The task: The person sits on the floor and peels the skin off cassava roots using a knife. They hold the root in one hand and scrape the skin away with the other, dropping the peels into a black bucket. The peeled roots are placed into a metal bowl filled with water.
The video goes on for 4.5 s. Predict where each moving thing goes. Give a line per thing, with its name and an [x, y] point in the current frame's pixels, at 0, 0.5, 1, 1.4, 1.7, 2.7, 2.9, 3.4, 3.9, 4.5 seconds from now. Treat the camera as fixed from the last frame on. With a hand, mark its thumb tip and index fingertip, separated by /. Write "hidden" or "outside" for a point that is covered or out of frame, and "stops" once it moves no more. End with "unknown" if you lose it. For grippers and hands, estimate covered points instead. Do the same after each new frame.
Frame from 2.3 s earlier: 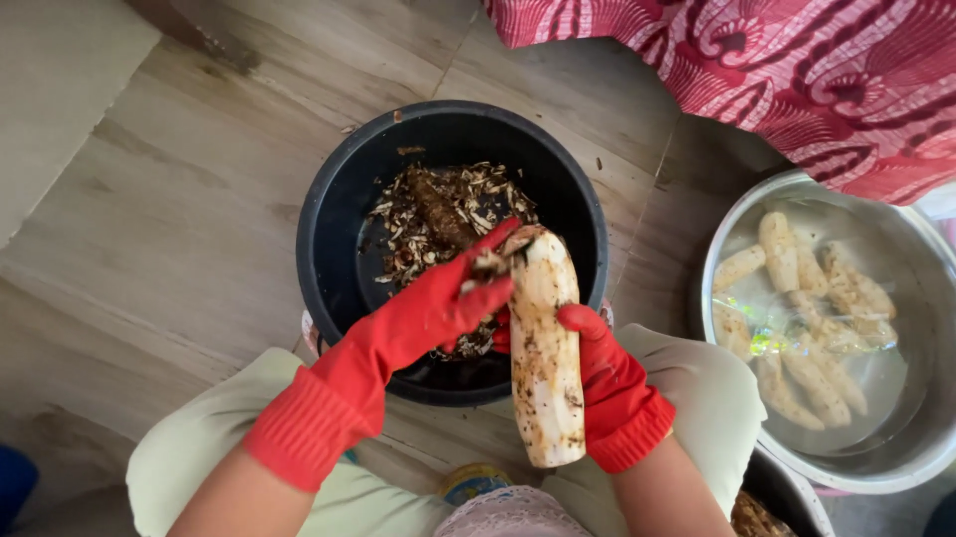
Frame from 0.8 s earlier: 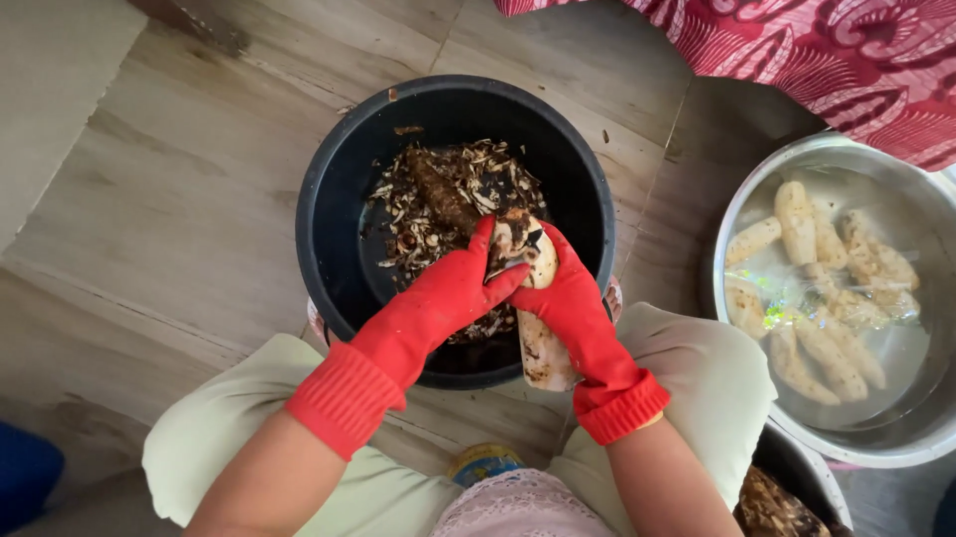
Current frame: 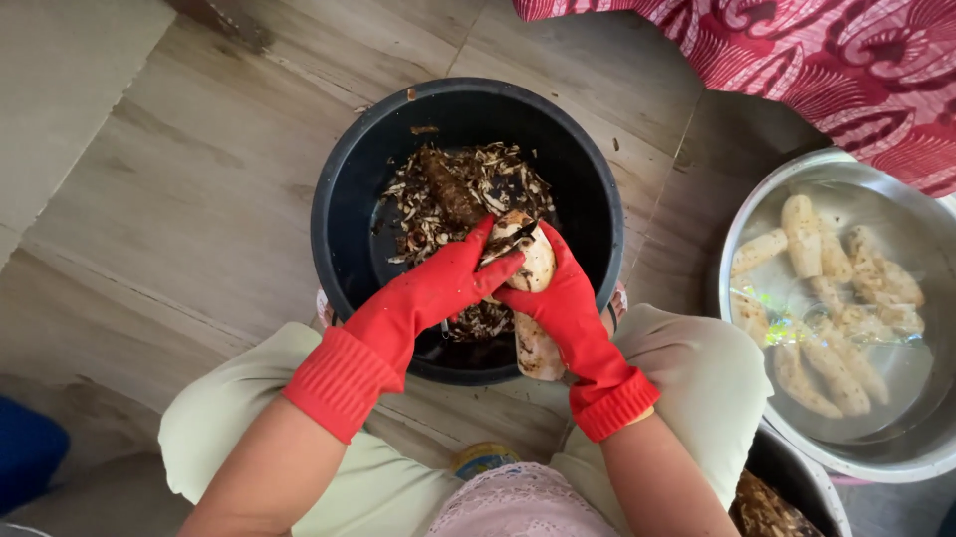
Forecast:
peeled white cassava root: [533, 288] [532, 279] [530, 288] [533, 275] [543, 269] [532, 274] [528, 274] [530, 274] [529, 270] [553, 261]
yellow-handled peeler knife: [493, 254] [493, 244] [476, 291] [486, 275] [512, 241] [508, 239] [496, 231] [505, 243] [498, 251] [439, 250]
left hand: [515, 253]/[489, 223] [517, 242]/[497, 226] [521, 255]/[493, 252] [528, 267]/[512, 245] [536, 255]/[523, 198] [525, 256]/[507, 199] [518, 241]/[508, 203] [518, 252]/[513, 204] [513, 269]/[506, 209] [481, 223]/[453, 195]
right hand: [481, 297]/[533, 225] [488, 295]/[540, 223] [510, 250]/[558, 224] [502, 270]/[516, 231] [501, 263]/[528, 218] [492, 308]/[527, 235] [484, 308]/[524, 234] [484, 308]/[523, 226] [484, 314]/[519, 231] [596, 217]/[555, 215]

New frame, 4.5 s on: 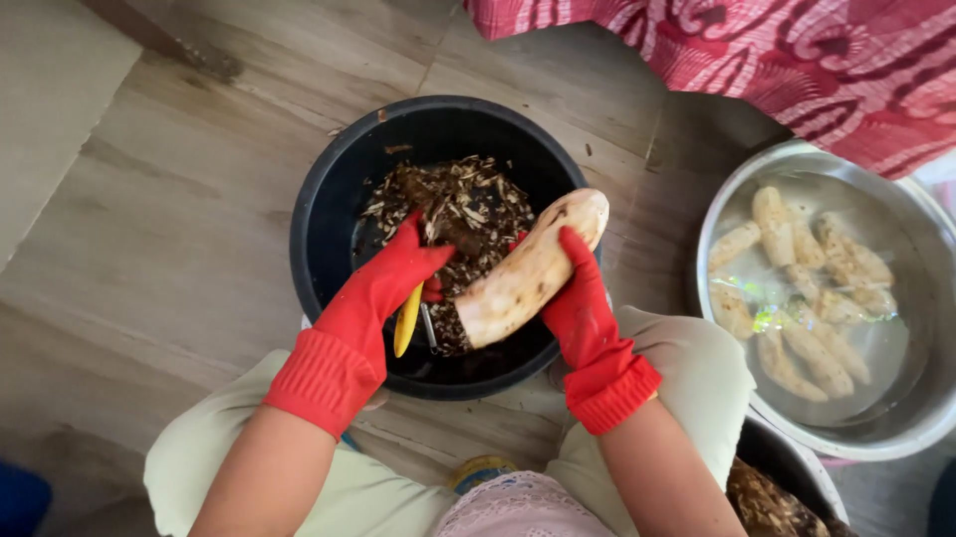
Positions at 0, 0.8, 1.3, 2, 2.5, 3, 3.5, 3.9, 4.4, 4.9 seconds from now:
peeled white cassava root: [532, 272] [590, 235] [567, 241] [554, 270] [567, 260] [564, 269] [572, 260] [569, 257] [574, 250] [570, 243]
yellow-handled peeler knife: [420, 268] [531, 269] [508, 219] [510, 238] [494, 223] [479, 192] [513, 262] [512, 264] [514, 251] [496, 246]
left hand: [458, 239]/[430, 213] [512, 271]/[542, 237] [489, 242]/[499, 205] [495, 264]/[501, 213] [489, 239]/[488, 206] [479, 225]/[473, 196] [495, 293]/[504, 232] [503, 285]/[500, 236] [505, 273]/[505, 225] [483, 263]/[492, 229]
right hand: [569, 227]/[531, 227] [638, 180]/[571, 191] [619, 176]/[519, 195] [595, 205]/[506, 243] [606, 218]/[527, 220] [612, 215]/[517, 245] [616, 227]/[530, 202] [616, 236]/[544, 199] [629, 221]/[559, 184] [630, 203]/[532, 205]

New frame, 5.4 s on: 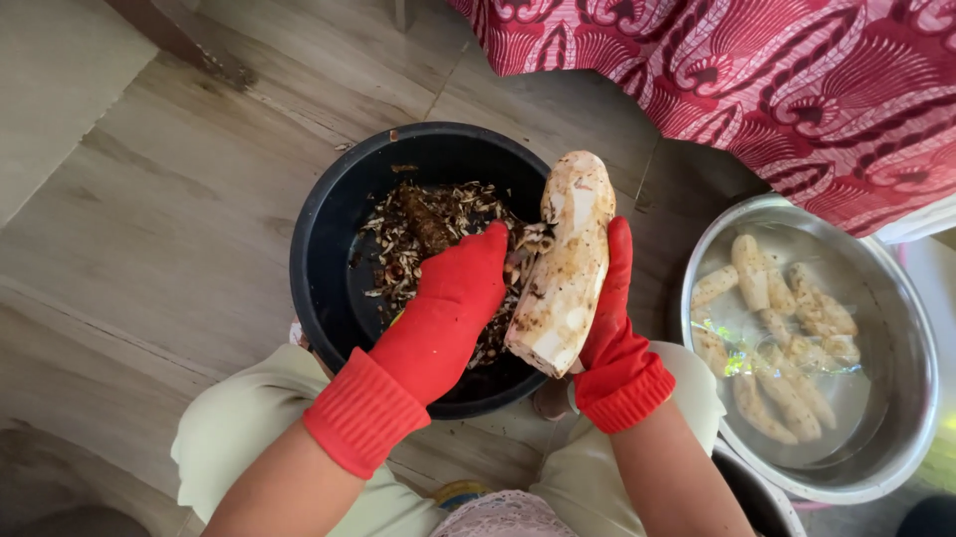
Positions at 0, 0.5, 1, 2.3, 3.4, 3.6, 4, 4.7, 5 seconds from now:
yellow-handled peeler knife: [517, 257] [509, 256] [498, 225] [493, 227] [518, 327] [533, 311] [506, 321] [516, 318] [513, 313]
left hand: [495, 272]/[496, 227] [482, 275]/[493, 231] [499, 258]/[502, 217] [493, 246]/[510, 215] [523, 322]/[523, 303] [536, 303]/[528, 295] [499, 320]/[517, 298] [519, 318]/[525, 303] [518, 301]/[506, 303]
right hand: [630, 229]/[529, 211] [623, 255]/[547, 209] [611, 217]/[534, 219] [599, 239]/[581, 221] [624, 216]/[539, 235] [620, 220]/[532, 238] [624, 216]/[540, 234] [635, 214]/[546, 232] [620, 225]/[543, 238]

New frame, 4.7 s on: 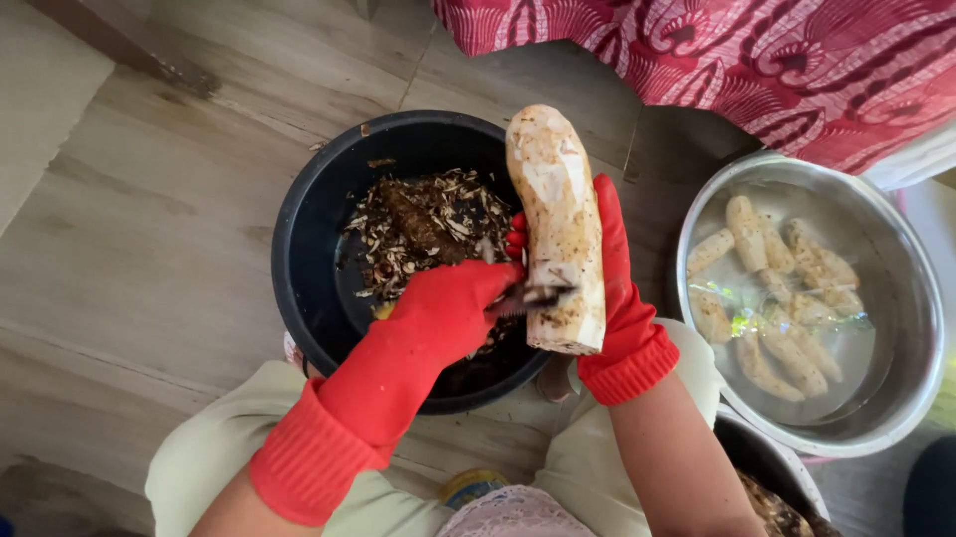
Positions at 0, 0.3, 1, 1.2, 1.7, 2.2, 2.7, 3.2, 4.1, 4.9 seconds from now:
peeled white cassava root: [562, 230] [548, 234] [562, 228] [567, 221] [578, 212] [556, 228] [521, 254] [542, 246] [697, 208] [742, 335]
yellow-handled peeler knife: [503, 303] [500, 298] [500, 248] [495, 306] [508, 267] [507, 279] [436, 180] [489, 245] [428, 186] [448, 222]
left hand: [507, 303]/[512, 286] [504, 285]/[492, 289] [517, 274]/[521, 266] [496, 311]/[501, 294] [506, 292]/[512, 268] [503, 282]/[506, 255] [447, 189]/[438, 160] [470, 255]/[476, 233] [441, 199]/[424, 159] [456, 233]/[452, 199]
right hand: [613, 182]/[520, 212] [599, 197]/[517, 219] [611, 181]/[531, 199] [621, 178]/[535, 199] [632, 182]/[541, 187] [595, 187]/[498, 198] [574, 199]/[496, 205] [572, 191]/[497, 222] [748, 227]/[707, 205] [725, 297]/[704, 296]

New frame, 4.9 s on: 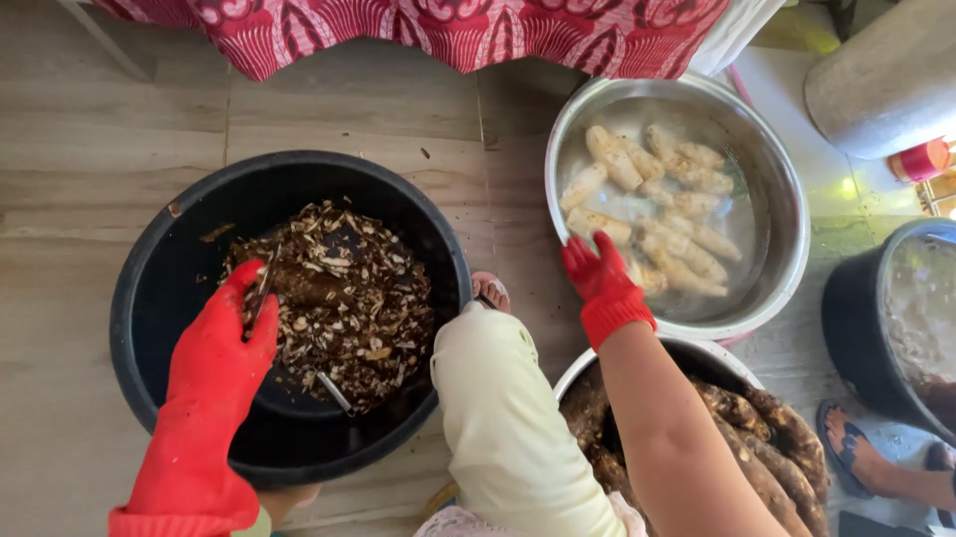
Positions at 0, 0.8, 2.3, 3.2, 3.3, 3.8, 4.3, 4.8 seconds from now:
yellow-handled peeler knife: [260, 295] [292, 240] [152, 333] [5, 345] [4, 347] [26, 335] [117, 316] [141, 299]
unpeeled brown cassava root: [306, 283] [306, 283] [368, 207] [339, 239] [332, 237] [339, 243] [361, 243] [366, 232]
left hand: [269, 305]/[258, 268] [306, 259]/[281, 222] [136, 373]/[123, 284] [112, 370]/outside [115, 380]/outside [156, 393]/outside [182, 347]/[109, 240] [164, 330]/[133, 242]
right hand: [598, 233]/[585, 237] [389, 182]/[410, 157] [373, 283]/[357, 277] [293, 341]/[267, 254] [288, 327]/[253, 246] [313, 286]/[262, 222] [356, 287]/[314, 218] [388, 270]/[343, 203]

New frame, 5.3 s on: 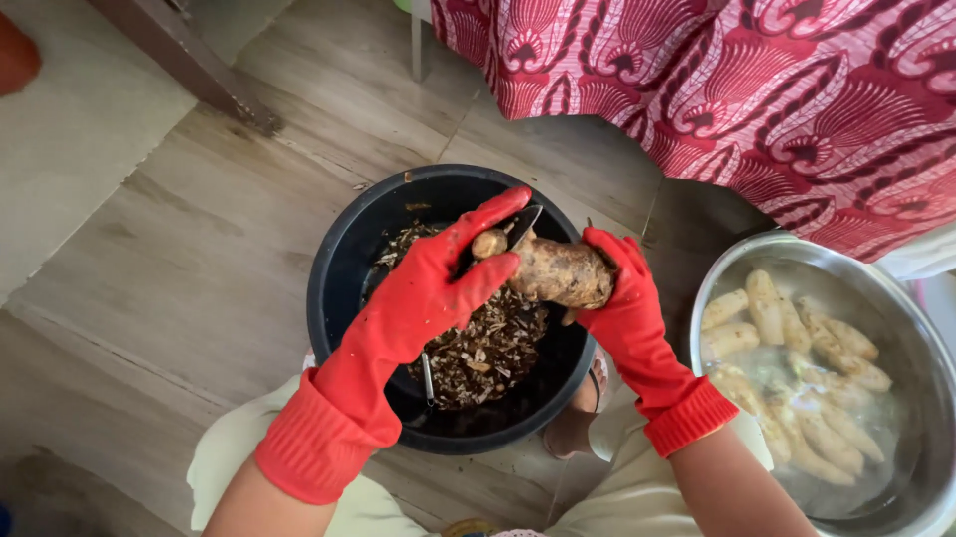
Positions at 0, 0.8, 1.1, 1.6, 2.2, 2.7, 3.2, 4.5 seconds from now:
yellow-handled peeler knife: [508, 239] [453, 215] [457, 191] [484, 203] [488, 217] [493, 212] [499, 232] [504, 228]
unpeeled brown cassava root: [556, 270] [554, 241] [529, 251] [525, 255] [532, 251] [531, 250] [539, 257] [543, 249]
left hand: [512, 263]/[522, 197] [447, 242]/[440, 216] [462, 210]/[451, 215] [469, 218]/[467, 207] [489, 230]/[470, 215] [507, 260]/[473, 233] [539, 280]/[488, 244] [505, 247]/[495, 257]
right hand: [569, 308]/[588, 239] [545, 262]/[565, 257] [544, 268]/[534, 262] [569, 259]/[514, 279] [576, 259]/[522, 282] [576, 259]/[523, 284] [580, 260]/[529, 287] [598, 260]/[536, 274]

